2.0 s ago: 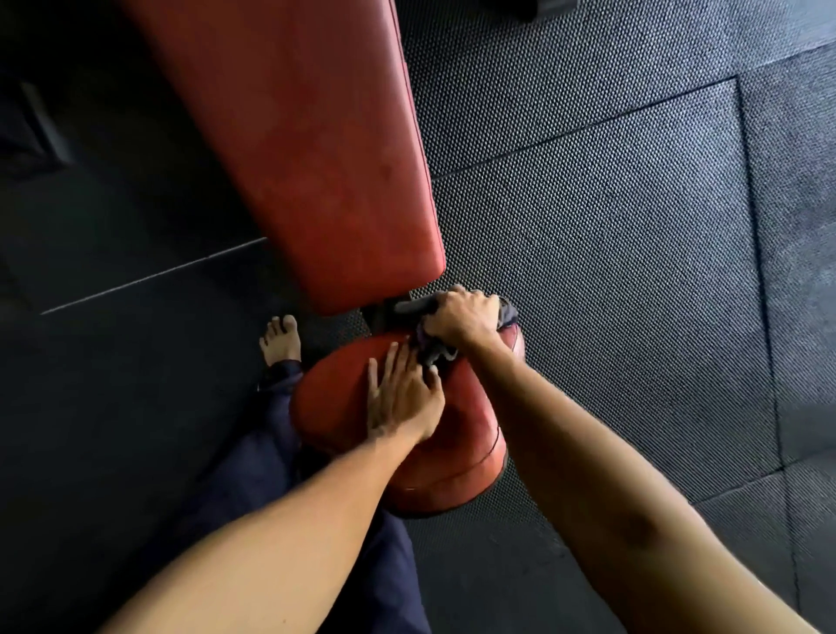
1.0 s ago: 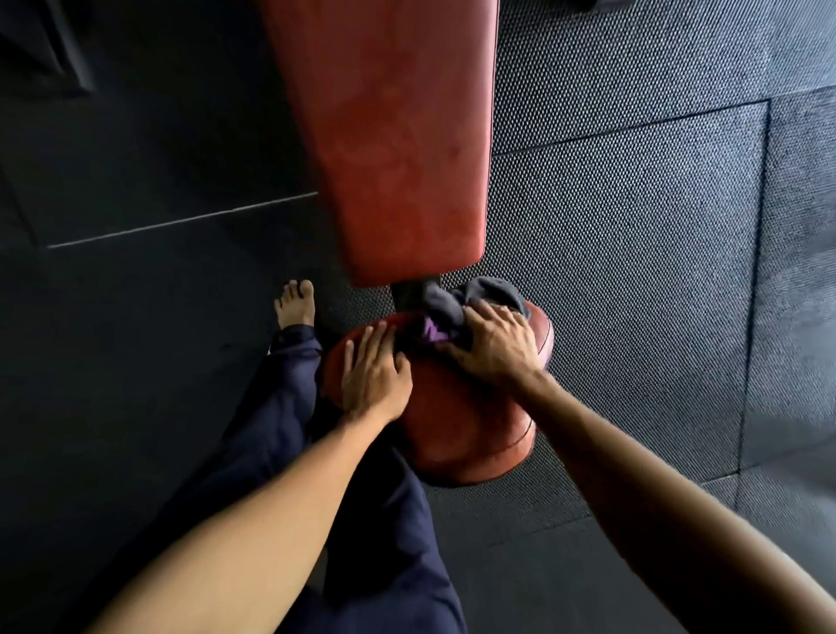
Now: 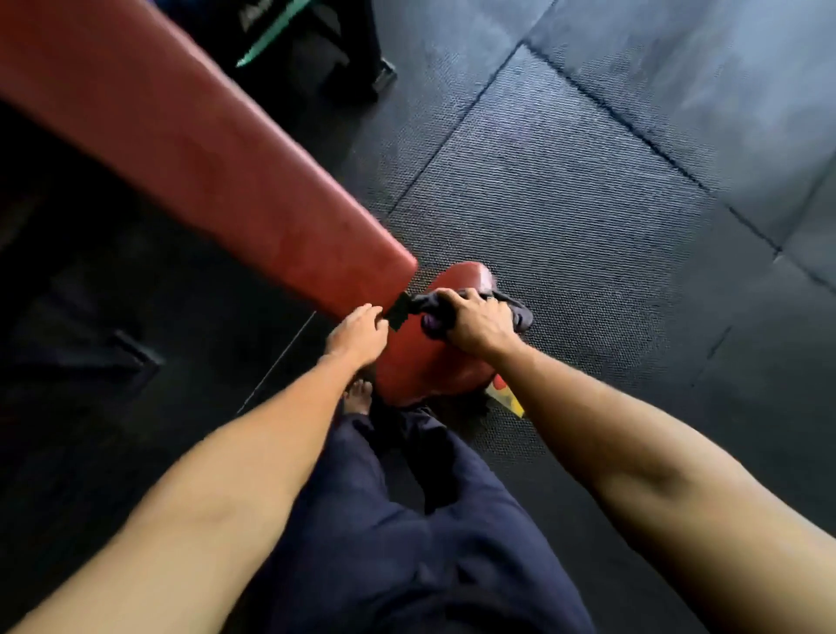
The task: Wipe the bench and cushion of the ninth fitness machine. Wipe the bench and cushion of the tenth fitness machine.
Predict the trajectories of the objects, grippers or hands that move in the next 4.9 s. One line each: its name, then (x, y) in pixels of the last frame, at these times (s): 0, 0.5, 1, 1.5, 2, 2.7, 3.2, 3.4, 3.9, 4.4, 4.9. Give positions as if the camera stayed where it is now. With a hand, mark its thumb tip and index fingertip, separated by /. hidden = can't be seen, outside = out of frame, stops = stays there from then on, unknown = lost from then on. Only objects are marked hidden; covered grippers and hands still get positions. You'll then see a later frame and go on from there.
dark grey and purple cloth: (465, 314) (549, 343) (829, 451) outside outside outside outside outside outside outside outside
left hand: (382, 322)/(377, 309) (460, 301)/(456, 283) (770, 333)/(765, 300) outside outside outside outside outside outside outside outside
right hand: (441, 327)/(443, 296) (523, 343)/(549, 320) (804, 445)/(827, 432) outside outside outside outside outside outside outside outside

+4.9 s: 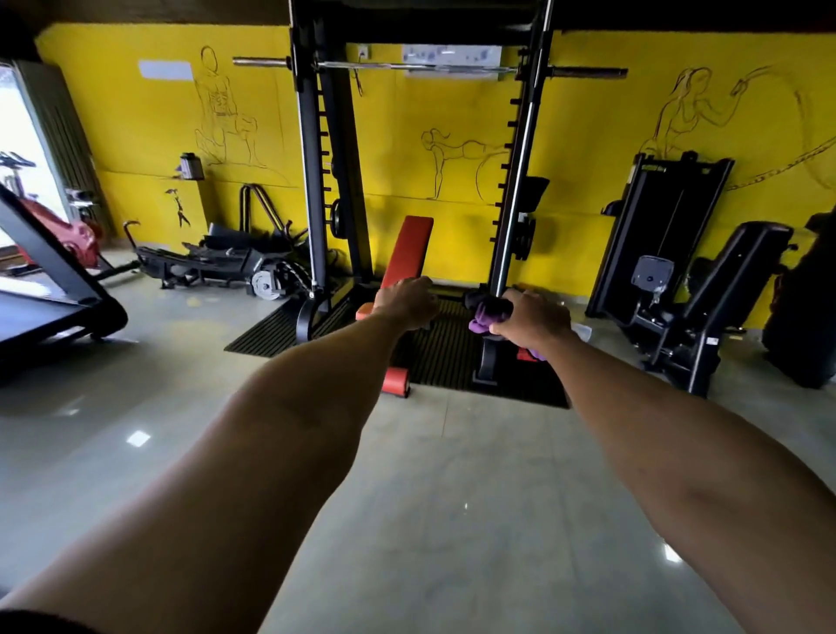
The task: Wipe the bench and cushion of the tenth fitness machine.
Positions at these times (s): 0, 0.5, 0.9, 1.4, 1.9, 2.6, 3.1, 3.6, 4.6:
dark grey and purple cloth: (502, 316) (471, 245) (445, 223) (413, 215) (375, 208) (364, 208) (374, 201) (380, 204) (408, 212)
left hand: (431, 294)/(429, 280) (417, 233)/(414, 229) (404, 216)/(402, 213) (378, 209)/(377, 205) (347, 205)/(347, 204) (338, 198)/(341, 200) (355, 197)/(357, 198) (364, 200)/(366, 201) (396, 214)/(399, 216)
right hand: (487, 325)/(500, 298) (463, 253)/(474, 238) (438, 229)/(447, 219) (405, 218)/(413, 212) (370, 209)/(378, 205) (359, 207)/(366, 204) (370, 202)/(377, 200) (376, 203)/(384, 202) (407, 210)/(413, 207)

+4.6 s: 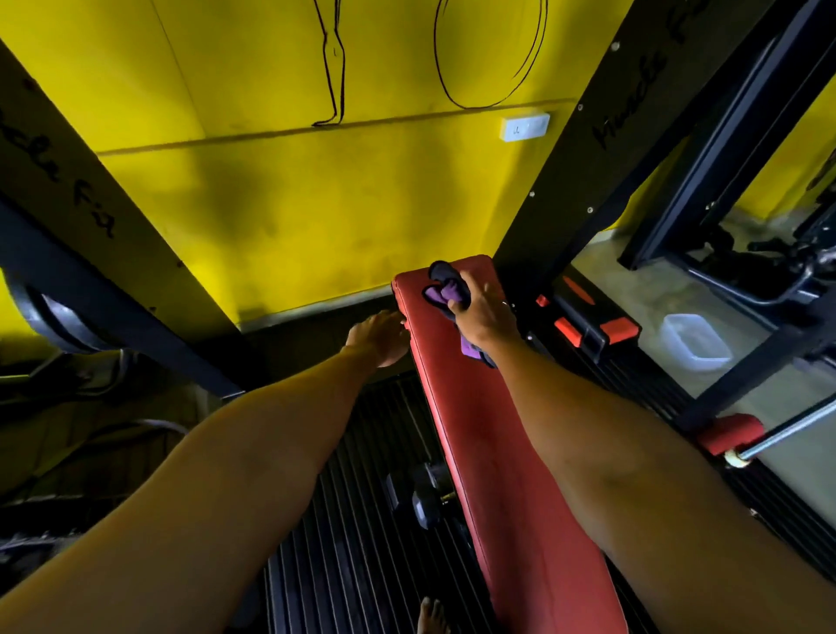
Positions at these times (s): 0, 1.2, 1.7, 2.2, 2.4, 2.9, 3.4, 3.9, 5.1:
dark grey and purple cloth: (457, 303) (444, 281) (451, 282) (482, 270) (481, 280) (495, 280) (487, 279) (467, 277) (439, 308)
left hand: (407, 328)/(406, 319) (413, 273)/(416, 278) (421, 274)/(428, 271) (455, 263)/(463, 263) (460, 263)/(469, 261) (470, 263)/(481, 256) (471, 263)/(484, 254) (470, 261)/(484, 255) (470, 287)/(498, 276)
right hand: (451, 298)/(461, 270) (426, 271)/(435, 268) (427, 292)/(445, 269) (464, 264)/(485, 255) (466, 295)/(488, 278) (488, 270)/(507, 283) (476, 278)/(493, 264) (456, 261)/(473, 258) (420, 289)/(441, 296)

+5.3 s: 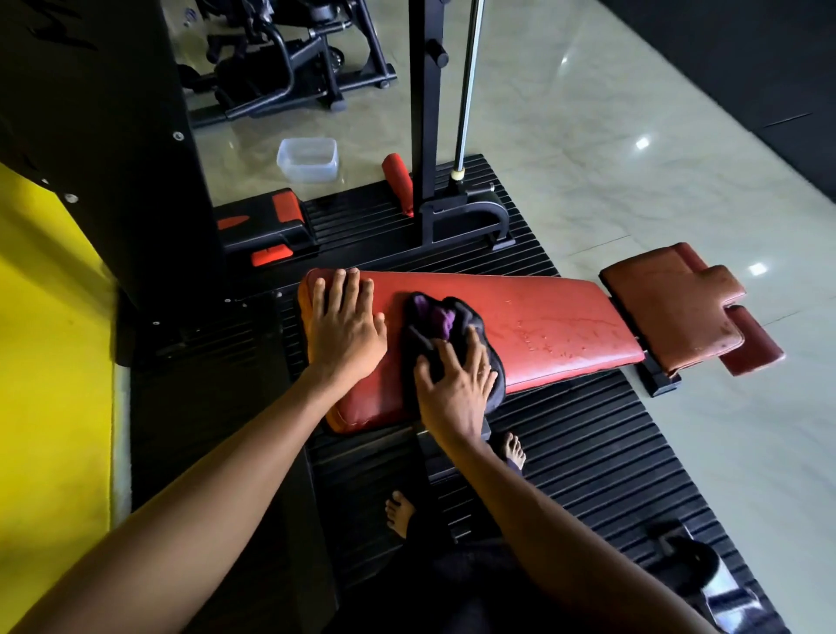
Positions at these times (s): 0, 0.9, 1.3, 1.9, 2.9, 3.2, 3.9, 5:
dark grey and purple cloth: (451, 353) (483, 353) (432, 316) (440, 297) (514, 289) (492, 293) (515, 275) (508, 320)
left hand: (375, 313)/(363, 276) (375, 322)/(361, 289) (379, 328)/(362, 296) (380, 323)/(362, 294) (437, 293)/(421, 277) (442, 284)/(422, 269) (442, 280)/(420, 270) (441, 294)/(429, 268)
right hand: (421, 360)/(432, 341) (464, 343)/(482, 335) (403, 332)/(414, 307) (408, 307)/(420, 288) (487, 287)/(490, 272) (474, 315)/(469, 289) (483, 265)/(485, 265) (493, 336)/(507, 302)

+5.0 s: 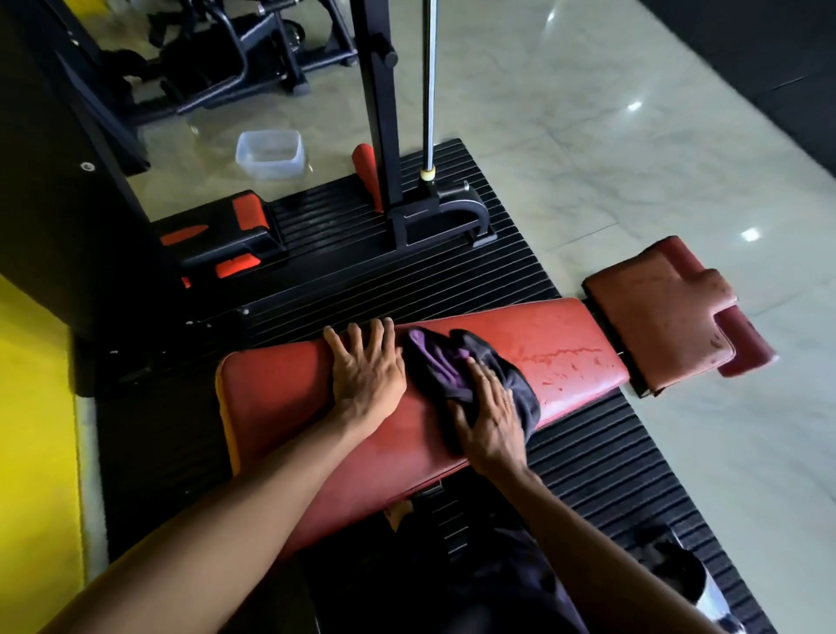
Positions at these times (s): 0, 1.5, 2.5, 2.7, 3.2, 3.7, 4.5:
dark grey and purple cloth: (470, 382) (538, 383) (554, 377) (558, 360) (560, 336) (563, 332) (527, 309)
left hand: (394, 354)/(380, 322) (437, 362)/(437, 327) (489, 328)/(481, 315) (489, 327)/(477, 311) stops
right hand: (453, 403)/(469, 359) (514, 391)/(532, 373) (540, 379)/(572, 373) (528, 351)/(544, 333) (543, 340)/(544, 312) (530, 324)/(536, 308) (487, 295)/(490, 302)

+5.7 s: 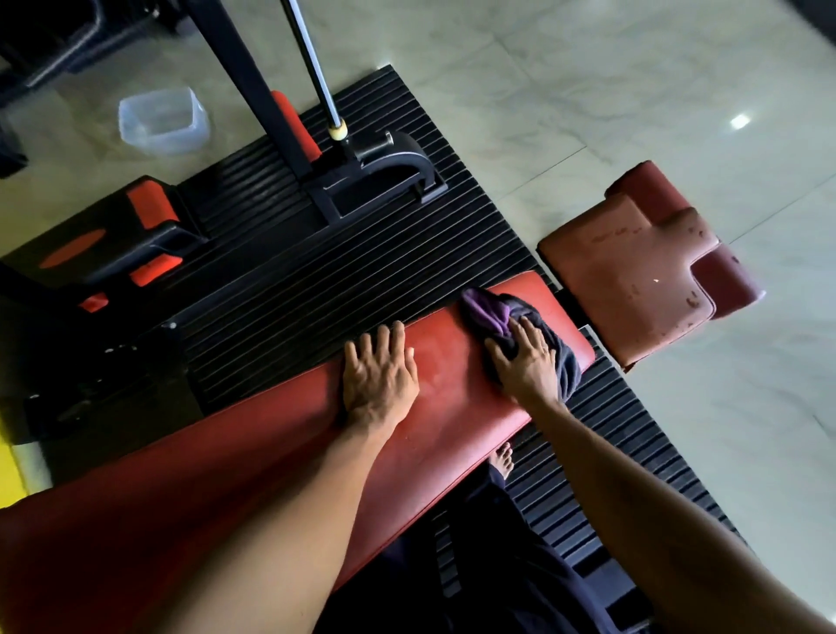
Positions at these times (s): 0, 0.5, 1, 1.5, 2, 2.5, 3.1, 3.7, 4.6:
dark grey and purple cloth: (520, 342) (522, 359) (538, 355) (539, 358) (576, 337) (562, 313) (560, 306) (570, 321) (560, 313)
left hand: (404, 349)/(390, 326) (445, 336)/(424, 309) (492, 308)/(475, 285) (497, 305)/(483, 279) (496, 300)/(481, 278) (494, 300)/(479, 280) (494, 300)/(478, 279) (530, 303)/(519, 275) (532, 301)/(520, 272)
right hand: (485, 337)/(506, 316) (500, 368)/(520, 341) (513, 365)/(536, 341) (508, 367)/(539, 352) (551, 322)/(573, 323) (539, 302)/(553, 294) (535, 290)/(548, 285) (554, 308)/(567, 305) (550, 308)/(558, 299)

